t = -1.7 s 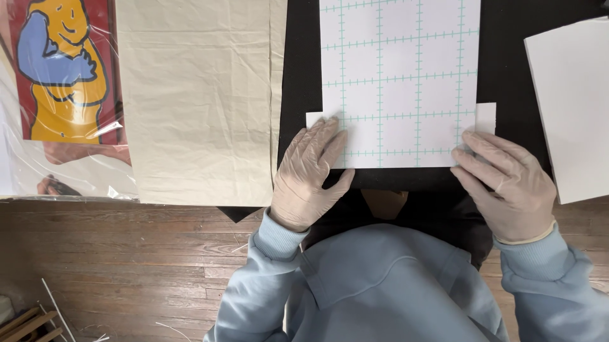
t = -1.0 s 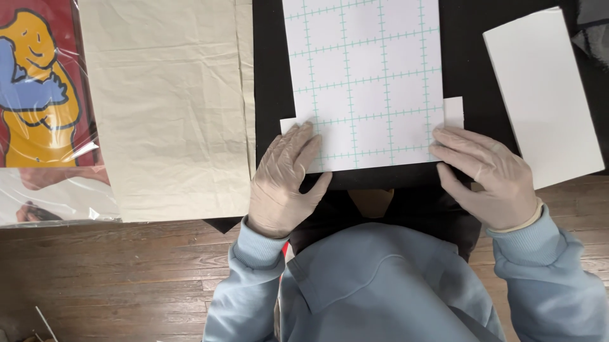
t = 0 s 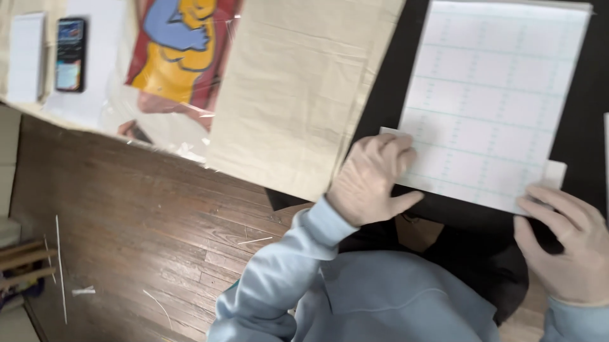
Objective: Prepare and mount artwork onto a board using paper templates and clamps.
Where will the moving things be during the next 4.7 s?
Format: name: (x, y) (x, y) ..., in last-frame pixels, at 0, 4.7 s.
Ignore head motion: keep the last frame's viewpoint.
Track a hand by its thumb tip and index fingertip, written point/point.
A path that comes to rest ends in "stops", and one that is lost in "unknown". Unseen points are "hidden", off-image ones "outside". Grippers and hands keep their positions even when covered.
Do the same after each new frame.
red print of a yellow figure: (183, 33) (540, 123)
left hand: (414, 192)/(409, 150) (470, 214)/(483, 167)
right hand: (518, 216)/(524, 203) outside

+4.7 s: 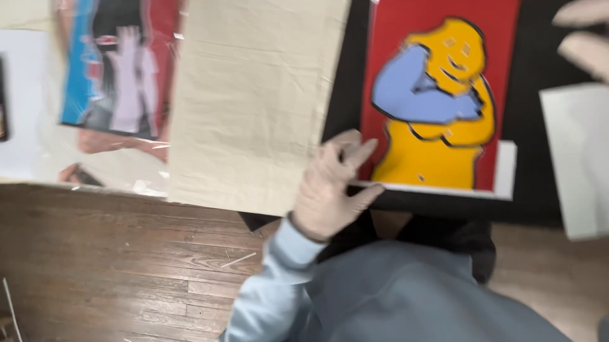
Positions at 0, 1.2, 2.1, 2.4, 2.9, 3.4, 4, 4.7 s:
red print of a yellow figure: (438, 90) (427, 100) (432, 98) (432, 96) (435, 97) (428, 105) stops
left hand: (375, 184)/(371, 141) (366, 185)/(371, 154) stops
right hand: (555, 77)/(558, 49) (472, 193)/(472, 178) (475, 190)/(482, 173) (476, 190)/(481, 174) (477, 190)/(482, 175) (474, 191)/(475, 174) stops

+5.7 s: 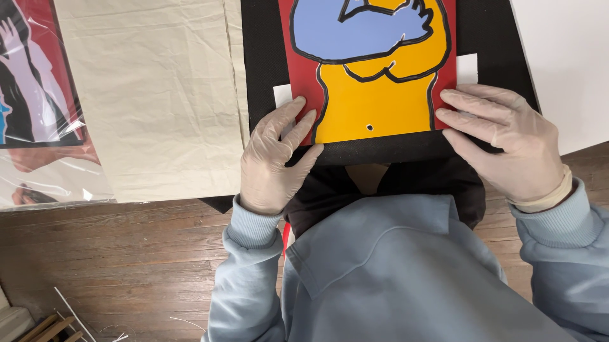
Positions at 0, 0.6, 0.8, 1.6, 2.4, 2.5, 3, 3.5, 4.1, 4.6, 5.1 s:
white rectangular foam board piece: (571, 57) (571, 57) (571, 57) (571, 57) (571, 57) (571, 57) (571, 57) (571, 57) (571, 57) (577, 56) (501, 93)
left hand: (320, 149)/(313, 114) (315, 151)/(309, 115) (315, 152)/(308, 116) (318, 146)/(313, 112) (319, 147)/(312, 112) (318, 147)/(311, 112) (324, 121)/(311, 102) (359, 92)/(317, 80) (365, 80)/(382, 63) (368, 74)/(379, 61) (371, 71)/(378, 52)
right hand: (445, 128)/(441, 111) (441, 133)/(435, 115) (442, 133)/(438, 117) (446, 129)/(441, 111) (445, 130)/(440, 110) (444, 129)/(438, 111) (449, 128)/(440, 111) (450, 129)/(443, 111) (453, 128)/(445, 108) (532, 118)/(576, 71) unknown

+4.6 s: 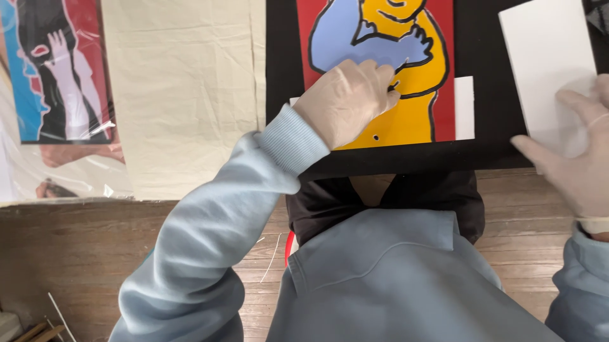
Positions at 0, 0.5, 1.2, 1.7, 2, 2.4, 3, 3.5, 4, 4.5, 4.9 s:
white rectangular foam board piece: (554, 81) (484, 104) (381, 138) (378, 138) (374, 140) (371, 141) (368, 143) (373, 128) stops
left hand: (374, 93)/(385, 81) (377, 91)/(384, 75) (371, 94)/(385, 82) (365, 92)/(374, 84) (369, 110)/(371, 106) (335, 197)/(329, 148) (331, 175)/(332, 124) (330, 164)/(330, 104) (325, 158)/(332, 114) (321, 164)/(335, 116) (317, 161)/(334, 112)

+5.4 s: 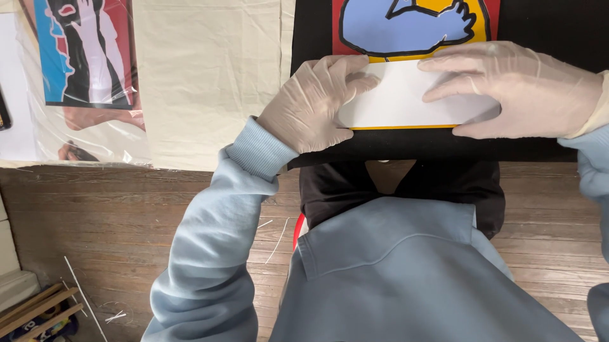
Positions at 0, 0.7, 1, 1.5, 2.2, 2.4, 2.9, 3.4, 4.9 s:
red print of a yellow figure: (415, 23) (415, 23) (415, 23) (415, 23) (415, 23) (415, 23) (415, 23) (417, 18) (405, 9)
left hand: (348, 132)/(372, 74) (341, 138)/(372, 77) (338, 138)/(376, 76) (351, 130)/(372, 75) (354, 128)/(369, 77) (355, 127)/(369, 77) (355, 129)/(372, 78) (354, 128)/(372, 72) (335, 152)/(294, 114)
right hand: (461, 132)/(431, 99) (458, 131)/(430, 100) (460, 131)/(430, 100) (460, 131)/(430, 101) (461, 131)/(430, 106) (463, 130)/(431, 106) (470, 120)/(433, 102) (455, 126)/(433, 100) (426, 143)/(413, 99)

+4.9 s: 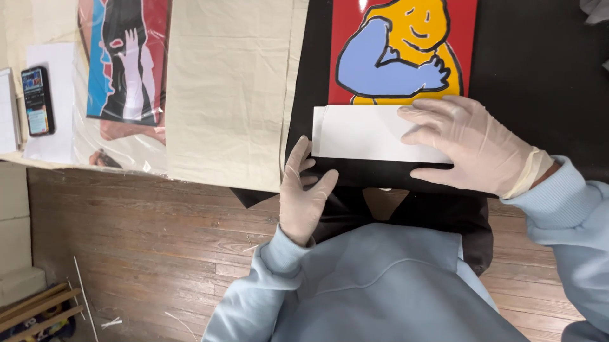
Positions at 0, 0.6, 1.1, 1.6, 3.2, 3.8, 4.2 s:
red print of a yellow figure: (402, 63) (387, 81) (390, 75) (386, 83) (387, 76) (388, 78) (391, 83)
white rectangular foam board piece: (400, 133) (393, 146) (396, 145) (389, 155) (393, 150) (394, 151) (396, 154)
white backing strip: (396, 134) (390, 147) (393, 146) (386, 156) (394, 151) (395, 152) (395, 155)
orange spring clamp: hidden hidden hidden hidden (554, 272) (471, 293) (468, 261)
left hand: (336, 176)/(303, 139) (350, 190)/(348, 177) (370, 166)/(372, 168) (371, 169)/(372, 161) (385, 163)/(377, 154) (385, 166)/(378, 158) (386, 168)/(383, 162)
right hand: (415, 175)/(405, 136) (421, 184)/(404, 144) (423, 189)/(405, 148) (418, 199)/(397, 155) (539, 265)/(516, 243) (454, 314)/(452, 280) (452, 277)/(445, 270)

